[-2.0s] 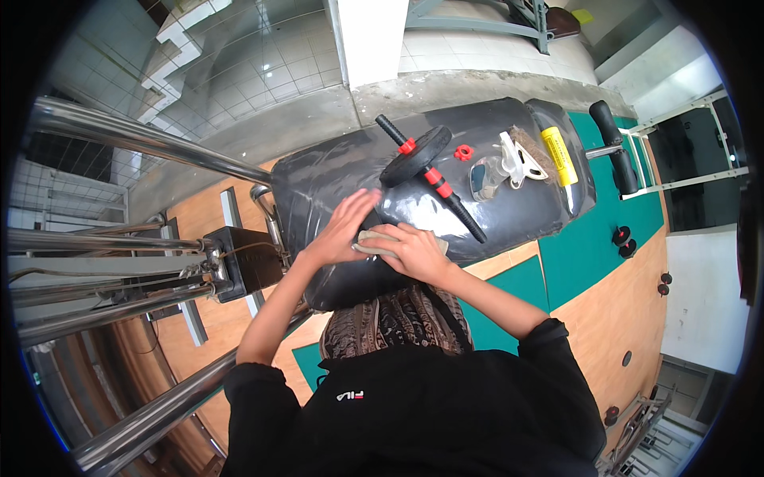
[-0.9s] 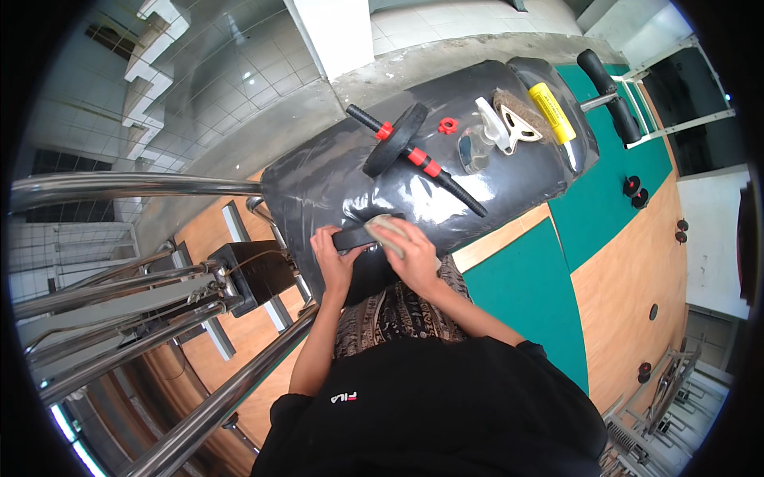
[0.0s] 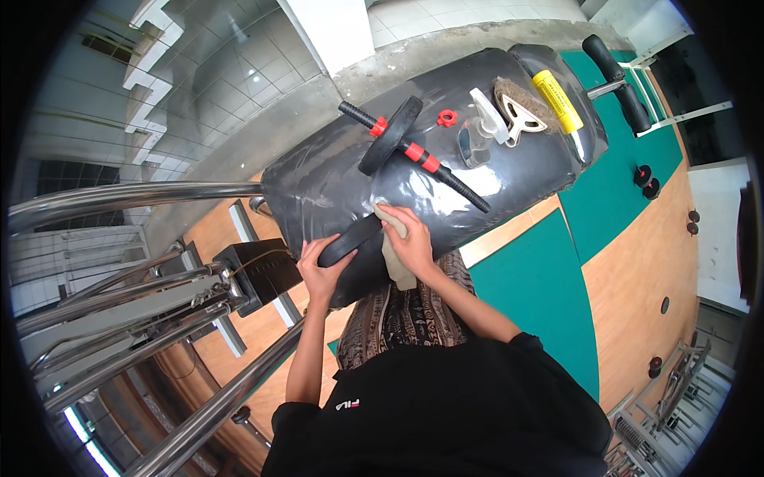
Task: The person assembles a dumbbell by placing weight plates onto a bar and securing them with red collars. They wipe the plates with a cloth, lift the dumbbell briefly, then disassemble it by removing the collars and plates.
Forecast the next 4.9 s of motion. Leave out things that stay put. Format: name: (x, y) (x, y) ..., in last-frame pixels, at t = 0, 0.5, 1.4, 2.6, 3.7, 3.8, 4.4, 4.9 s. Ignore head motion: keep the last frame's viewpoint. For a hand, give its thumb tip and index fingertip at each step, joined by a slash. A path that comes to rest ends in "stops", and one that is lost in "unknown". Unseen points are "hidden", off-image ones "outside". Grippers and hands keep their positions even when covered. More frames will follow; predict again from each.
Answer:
black weight plate: (350, 241) (356, 242) (355, 220) (341, 239) (342, 253) (348, 250) (358, 267) (351, 253)
beige cloth: (395, 252) (365, 229) (341, 237) (366, 220) (371, 243) (385, 242) (402, 265) (373, 200)
left hand: (350, 252)/(336, 237) (363, 242)/(345, 226) (346, 247)/(329, 236) (347, 254)/(325, 246) (338, 275)/(324, 259) (340, 276)/(326, 260) (349, 294)/(343, 282) (346, 284)/(333, 267)
right hand: (386, 225)/(382, 206) (375, 234)/(360, 220) (354, 243)/(335, 228) (373, 228)/(362, 209) (366, 225)/(357, 208) (378, 218)/(371, 201) (397, 248)/(386, 235) (386, 210)/(385, 193)

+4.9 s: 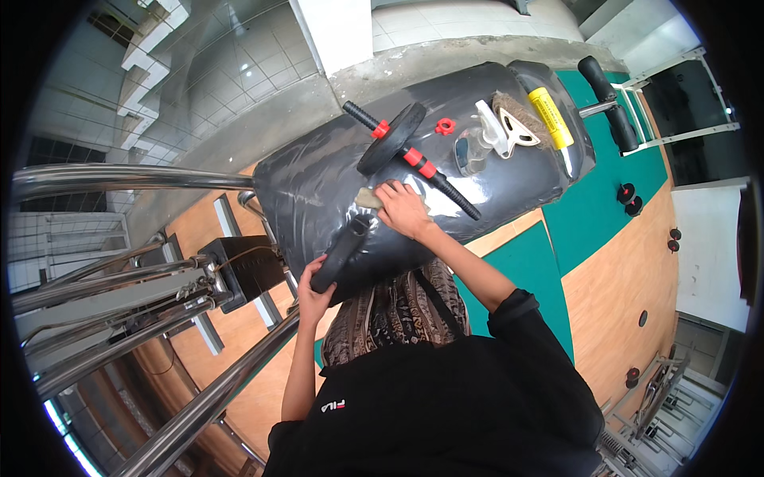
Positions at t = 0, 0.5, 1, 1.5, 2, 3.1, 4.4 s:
black weight plate: (341, 253) (324, 239) (317, 232) stops
beige cloth: (371, 200) (387, 216) (387, 216) (387, 216) (387, 216) (387, 216) (308, 256)
clear spray bottle: (477, 143) (477, 143) (426, 234) (382, 252) (422, 255) (485, 152) (477, 140)
left hand: (335, 284)/(323, 266) (319, 260)/(305, 241) (288, 241)/(295, 235) (273, 239)/(296, 231) (273, 239)/(296, 231) (286, 241)/(292, 239) (275, 243)/(291, 240)
right hand: (379, 212)/(380, 195) (464, 128)/(480, 105) (409, 240)/(400, 233) (354, 253)/(353, 248) (394, 248)/(393, 244) (487, 125)/(489, 108) (319, 253)/(297, 243)

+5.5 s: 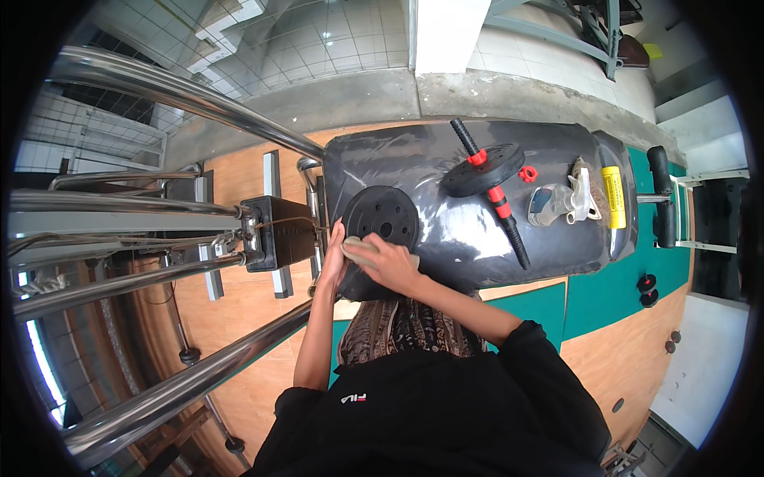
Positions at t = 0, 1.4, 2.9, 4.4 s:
beige cloth: (361, 249) (414, 228) (396, 273) (404, 222)
left hand: (338, 223)/(345, 215) (344, 229)/(351, 218) (351, 241)/(347, 229) (370, 256)/(349, 234)
right hand: (365, 252)/(349, 236) (400, 212)/(394, 190) (404, 276)/(389, 261) (402, 220)/(398, 201)

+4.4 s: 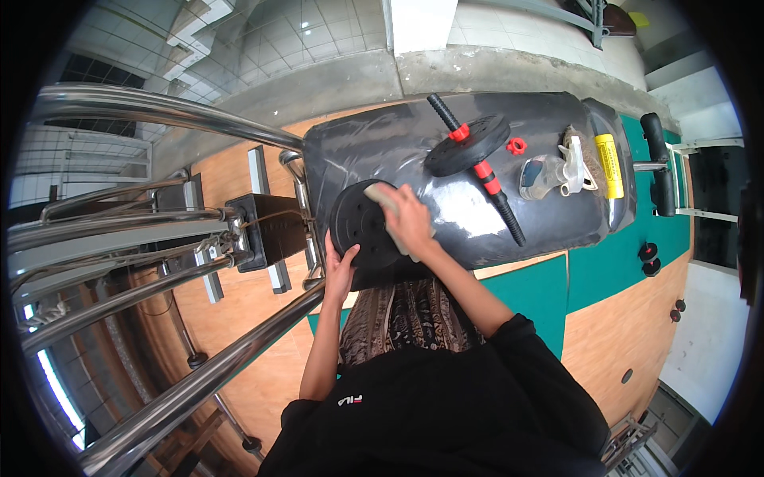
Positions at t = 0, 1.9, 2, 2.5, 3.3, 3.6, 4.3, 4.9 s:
black weight plate: (365, 224) (369, 233) (370, 229) (365, 231) (371, 226) (369, 231) (387, 231) (394, 237)
beige cloth: (387, 207) (411, 248) (406, 241) (378, 202) (400, 225) (334, 198) (544, 245) (526, 139)
left hand: (357, 245)/(335, 224) (352, 253)/(331, 230) (349, 251)/(331, 229) (317, 245)/(338, 227) (327, 245)/(335, 225) (360, 258)/(331, 227) (387, 255)/(355, 229) (389, 247)/(368, 244)
right hand: (387, 205)/(381, 186) (408, 228)/(407, 208) (401, 232)/(398, 212) (379, 217)/(369, 200) (400, 236)/(386, 218) (340, 207)/(328, 188) (556, 237)/(570, 218) (528, 137)/(526, 115)

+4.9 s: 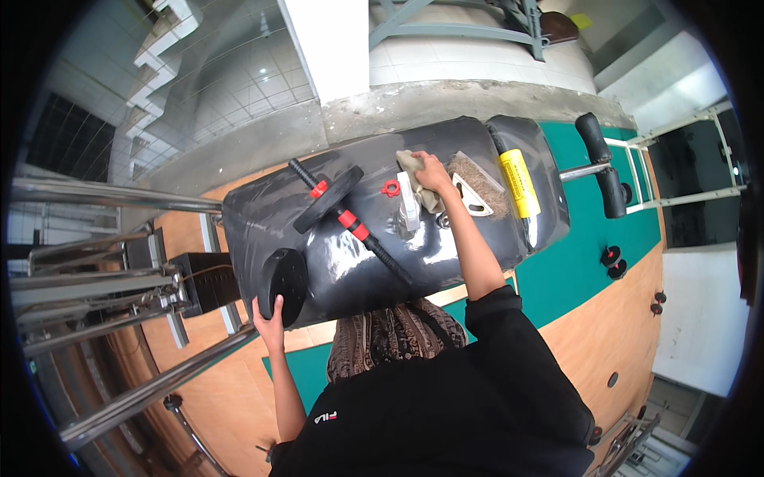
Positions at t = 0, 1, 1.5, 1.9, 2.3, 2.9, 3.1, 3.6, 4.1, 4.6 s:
black weight plate: (284, 286) (357, 282) (441, 307) (442, 309) (412, 289) (389, 270) (374, 266) (326, 250) (343, 252) (341, 252)
black and red dumbbell bar with plate: (347, 219) (347, 219) (355, 216) (319, 231) (291, 239) (295, 261) (297, 259) (306, 260) (299, 262) (299, 262)
red screw collar: (392, 188) (392, 188) (392, 188) (392, 188) (392, 188) (392, 188) (392, 188) (392, 188) (392, 188) (373, 186)
left hand: (278, 295)/(265, 293) (302, 255)/(315, 251) (310, 194)/(327, 179) (276, 220)/(283, 204) (257, 254)/(253, 237) (255, 263)/(252, 257) (257, 264)/(255, 255) (262, 273)/(260, 264) stops
right hand: (417, 173)/(415, 151) (398, 300)/(377, 287) (463, 337)/(458, 321) (453, 336)/(459, 326) (423, 308)/(424, 305) (391, 284)/(399, 284) (370, 275)/(388, 269) (317, 265)/(346, 246) (367, 212)/(374, 193) (374, 194)/(378, 181)

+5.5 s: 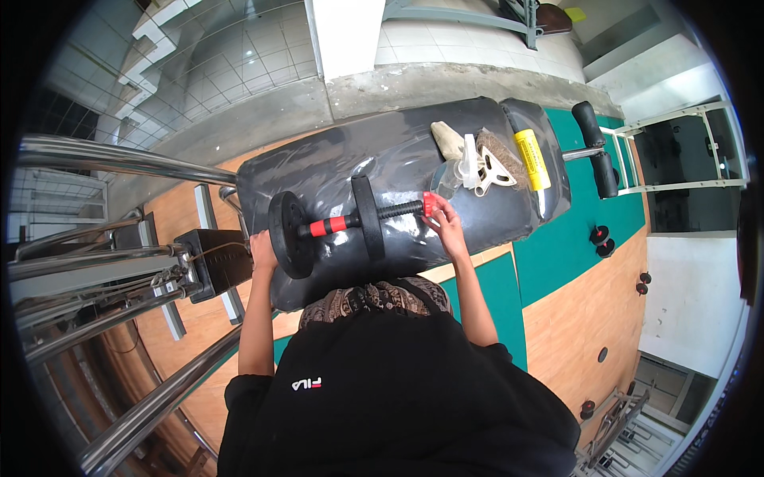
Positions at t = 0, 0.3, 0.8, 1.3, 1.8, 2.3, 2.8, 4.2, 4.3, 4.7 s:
red screw collar: (429, 204) (434, 214) (424, 205) (421, 207) (418, 207) (410, 207) (405, 208) (387, 215) stops
right hand: (430, 211)/(430, 196) (430, 220)/(435, 200) (422, 216)/(424, 192) (430, 198)/(422, 202) (439, 206)/(426, 205) (440, 212)/(430, 209) (431, 210)/(421, 208) (392, 201)/(402, 170) (388, 205)/(392, 169) (390, 204)/(392, 175)

